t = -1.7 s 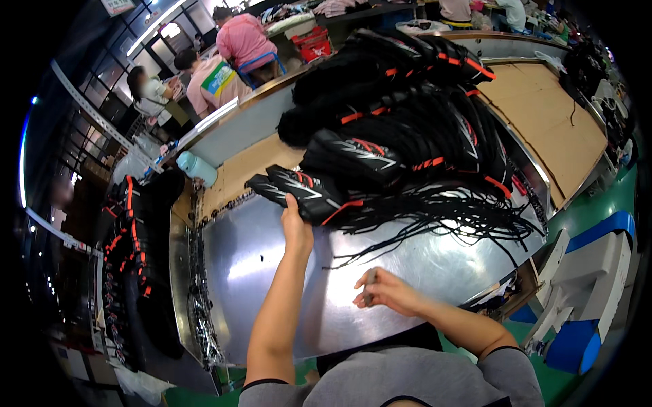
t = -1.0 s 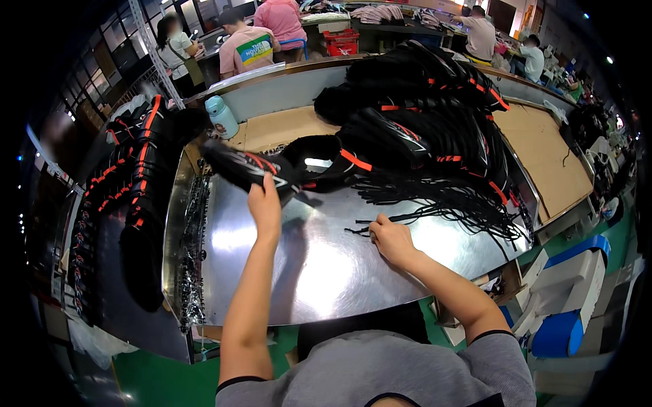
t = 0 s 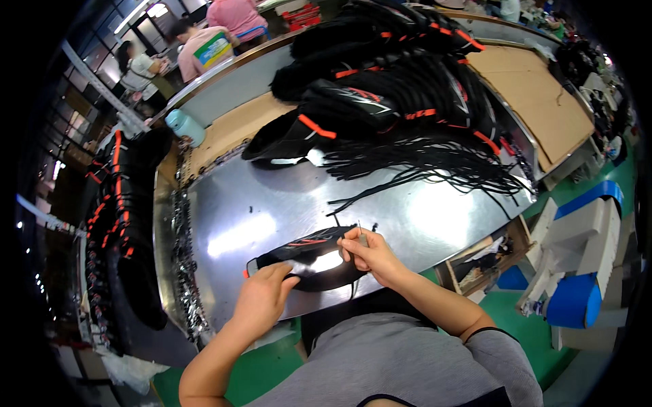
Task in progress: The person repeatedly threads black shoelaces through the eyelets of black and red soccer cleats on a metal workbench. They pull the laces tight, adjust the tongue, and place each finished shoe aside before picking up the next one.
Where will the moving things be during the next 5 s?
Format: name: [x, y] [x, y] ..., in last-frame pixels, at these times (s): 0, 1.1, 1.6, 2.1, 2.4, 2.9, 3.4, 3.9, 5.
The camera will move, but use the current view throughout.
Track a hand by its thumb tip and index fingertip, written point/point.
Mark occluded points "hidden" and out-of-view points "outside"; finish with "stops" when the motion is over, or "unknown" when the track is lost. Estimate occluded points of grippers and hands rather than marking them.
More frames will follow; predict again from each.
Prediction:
black and red shoe upper: [306, 256] [315, 229] [311, 231] [308, 242] [322, 237] [316, 224] [292, 204] [323, 252] [329, 242]
black shoelace: [352, 280] [354, 280] [343, 274] [350, 275] [344, 280] [341, 275] [354, 260] [346, 238] [334, 256]
small metal lacing hook: [362, 238] [358, 253] [350, 241] [370, 218] [381, 207] [353, 248] [408, 299] [355, 236] hidden
left hand: [293, 278]/[290, 276] [325, 238]/[331, 231] [328, 239]/[330, 232] [331, 245]/[333, 238] [312, 231]/[330, 231] [317, 251]/[315, 239] [286, 232]/[282, 217] [333, 256]/[329, 250] [331, 266]/[334, 252]
right hand: [346, 240]/[344, 243] [342, 258]/[344, 254] [355, 243]/[355, 232] [351, 240]/[345, 224] [366, 219]/[373, 199] [337, 254]/[343, 256] [399, 307]/[399, 302] [344, 241]/[342, 226] [338, 260]/[346, 249]

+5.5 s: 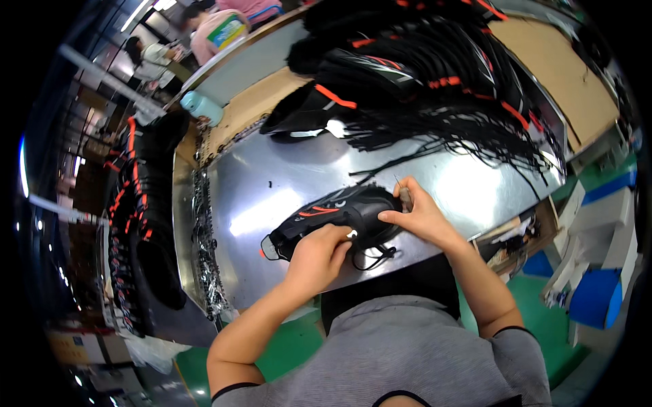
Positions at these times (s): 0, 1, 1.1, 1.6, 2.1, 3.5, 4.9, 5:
black and red shoe upper: [336, 222] [336, 231] [334, 232] [366, 225] [370, 211] [358, 221] [348, 219] [348, 219]
black shoelace: [369, 256] [353, 263] [351, 265] [244, 232] [365, 210] [385, 250] [368, 228] [368, 229]
small metal lacing hook: [404, 196] [394, 240] [392, 240] [436, 200] [435, 186] [390, 228] hidden hidden
left hand: [346, 246]/[350, 234] [354, 232]/[355, 232] [348, 235]/[347, 234] [170, 232]/[173, 228] [349, 218]/[345, 214] [365, 228]/[361, 227] [357, 210]/[349, 209] [356, 211]/[349, 209]
right hand: [384, 214]/[399, 196] [372, 252]/[385, 242] [369, 254]/[384, 242] [408, 217]/[422, 205] [417, 192]/[423, 184] [390, 232]/[395, 224] [375, 189]/[374, 178] [375, 191]/[374, 179]

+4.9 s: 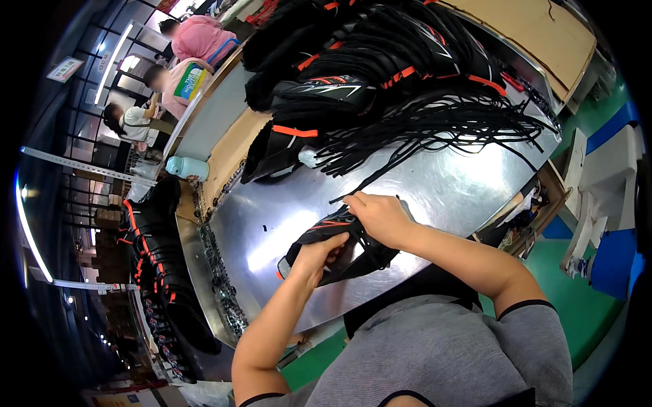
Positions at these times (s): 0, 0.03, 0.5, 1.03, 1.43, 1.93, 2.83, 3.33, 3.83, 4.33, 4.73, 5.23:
black and red shoe upper: [338, 247] [339, 247] [340, 248] [336, 246] [337, 242] [336, 240] [336, 254] [338, 263] [337, 261] [336, 257] [341, 252] [338, 248]
black shoelace: [362, 249] [362, 249] [285, 246] [351, 241] [353, 241] [353, 239] [351, 268] [353, 262] [354, 271] [353, 269] [348, 265] [350, 248]
small metal lacing hook: hidden hidden hidden [357, 197] [361, 262] [356, 263] [351, 263] [352, 233] [354, 257] [351, 252] [355, 239] [360, 224]
left hand: [346, 235]/[339, 236] [346, 235]/[339, 235] [203, 286]/[205, 285] [340, 269]/[335, 269] [339, 261]/[329, 259] [340, 263]/[332, 263] [345, 286]/[345, 287] [337, 267]/[321, 251] [340, 267]/[324, 261] [338, 267]/[321, 259] [338, 271]/[324, 251] [332, 248]/[313, 239]
right hand: [356, 212]/[352, 202] [357, 213]/[352, 203] [362, 213]/[357, 203] [361, 204]/[357, 194] [363, 264]/[365, 256] [357, 263]/[363, 256] [349, 272]/[342, 266] [338, 247]/[335, 239] [356, 262]/[359, 248] [354, 259]/[356, 246] [341, 261]/[333, 242] [367, 227]/[363, 221]

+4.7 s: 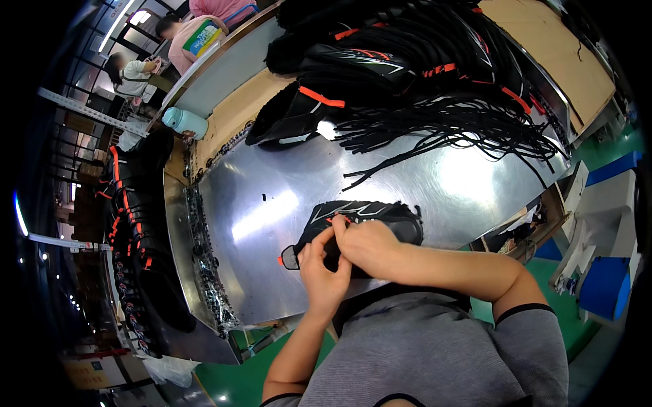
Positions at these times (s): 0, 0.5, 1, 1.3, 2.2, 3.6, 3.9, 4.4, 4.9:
black and red shoe upper: [351, 234] [349, 229] [350, 230] [339, 226] [328, 206] [344, 222] [342, 225] [345, 221] [349, 222]
black shoelace: [357, 249] [362, 231] [358, 234] [351, 225] [357, 247] [367, 219] [365, 221] [363, 223] [362, 230]
small metal lacing hook: [371, 222] [379, 206] [393, 217] [407, 229] [374, 256] [383, 209] [382, 209] [384, 243] [371, 237]
left hand: [344, 254]/[333, 231] [339, 229]/[320, 216] [338, 255]/[318, 234] [349, 247]/[342, 243] [343, 254]/[343, 248] [362, 251]/[350, 235] [361, 242]/[350, 235] [363, 241]/[349, 238] [367, 251]/[361, 246]
right hand: [350, 244]/[345, 222] [385, 212]/[382, 205] [389, 234]/[394, 214] [397, 242]/[396, 230] [382, 240]/[355, 273] [366, 212]/[363, 205] [365, 213]/[363, 205] [385, 246]/[388, 240] [370, 240]/[375, 231]

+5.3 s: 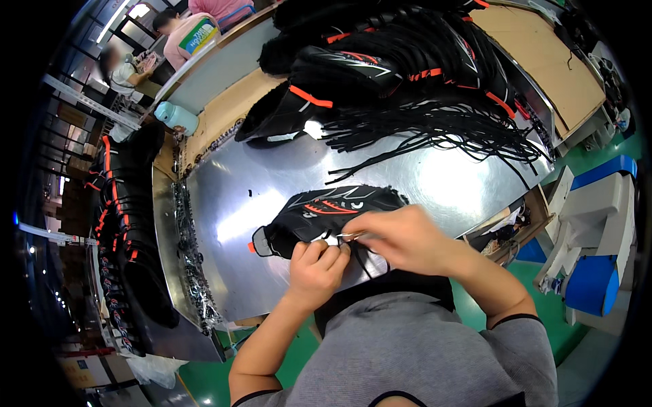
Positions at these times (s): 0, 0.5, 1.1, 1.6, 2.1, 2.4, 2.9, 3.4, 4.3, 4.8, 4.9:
black and red shoe upper: [328, 219] [327, 232] [333, 237] [333, 239] [329, 233] [329, 231] [337, 230] [338, 230] [340, 225] [346, 215] [346, 216]
black shoelace: [357, 252] [340, 243] [348, 240] [355, 242] [348, 246] [356, 248] [347, 248] [354, 236] [348, 232] [359, 221] [359, 222]
small metal lacing hook: [354, 235] [353, 234] [373, 230] [373, 206] [354, 217] [360, 229] [363, 213] [365, 198] [360, 234] [409, 226] [386, 238]
left hand: [340, 256]/[343, 249] [339, 256]/[339, 251] [325, 229]/[314, 215] [330, 236]/[319, 226] [343, 234]/[318, 223] [344, 238]/[321, 225] [333, 239]/[330, 229] [336, 231]/[313, 207] [326, 214]/[326, 203] [333, 247]/[327, 224] [336, 246]/[333, 236]
right hand: [365, 238]/[356, 225] [346, 238]/[343, 231] [355, 248]/[352, 243] [353, 224]/[350, 223] [340, 225]/[342, 218] [362, 231]/[368, 224] [350, 244]/[344, 226] [372, 202]/[365, 196] [355, 238]/[350, 236] [389, 232]/[383, 229] [370, 242]/[370, 243]

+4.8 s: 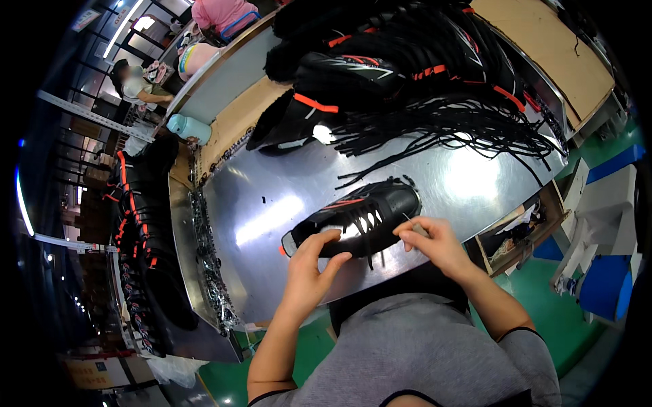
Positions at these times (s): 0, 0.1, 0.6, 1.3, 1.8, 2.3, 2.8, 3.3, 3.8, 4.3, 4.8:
black and red shoe upper: [354, 220] [354, 221] [346, 217] [345, 214] [355, 220] [364, 239] [357, 242] [238, 247] [199, 214] [199, 207] [199, 207]
black and red shoe upper: [289, 122] [289, 122] [289, 122] [289, 122] [289, 122] [289, 122] [289, 122] [289, 122] [289, 122] [282, 120] [331, 242]
black shoelace: [367, 226] [368, 227] [357, 217] [361, 216] [368, 222] [371, 240] [367, 239] [256, 219] [202, 207] hidden hidden
black shoelace: hidden hidden hidden hidden hidden hidden hidden [349, 177] [358, 168] [418, 290] [378, 268]
small metal lacing hook: [418, 229] [396, 242] [373, 223] [368, 240] [387, 238] [355, 186] [367, 185] [353, 182] [365, 159] [568, 243] [375, 227]
left hand: [342, 252]/[336, 229] [345, 251]/[342, 241] [352, 243]/[340, 237] [352, 242]/[342, 232] [349, 250]/[350, 240] [347, 263]/[351, 258] [299, 288]/[295, 278] [256, 256]/[250, 238] [259, 194]/[242, 186] [274, 127]/[274, 123] [273, 279]/[265, 269]
right hand: [397, 236]/[392, 233] [379, 246]/[381, 247] [357, 226]/[358, 229] [372, 239]/[377, 238] [391, 231]/[391, 232] [359, 190]/[360, 186] [360, 192]/[361, 183] [344, 190]/[344, 180] [357, 163]/[357, 157] [611, 192]/[600, 183] [358, 230]/[358, 233]

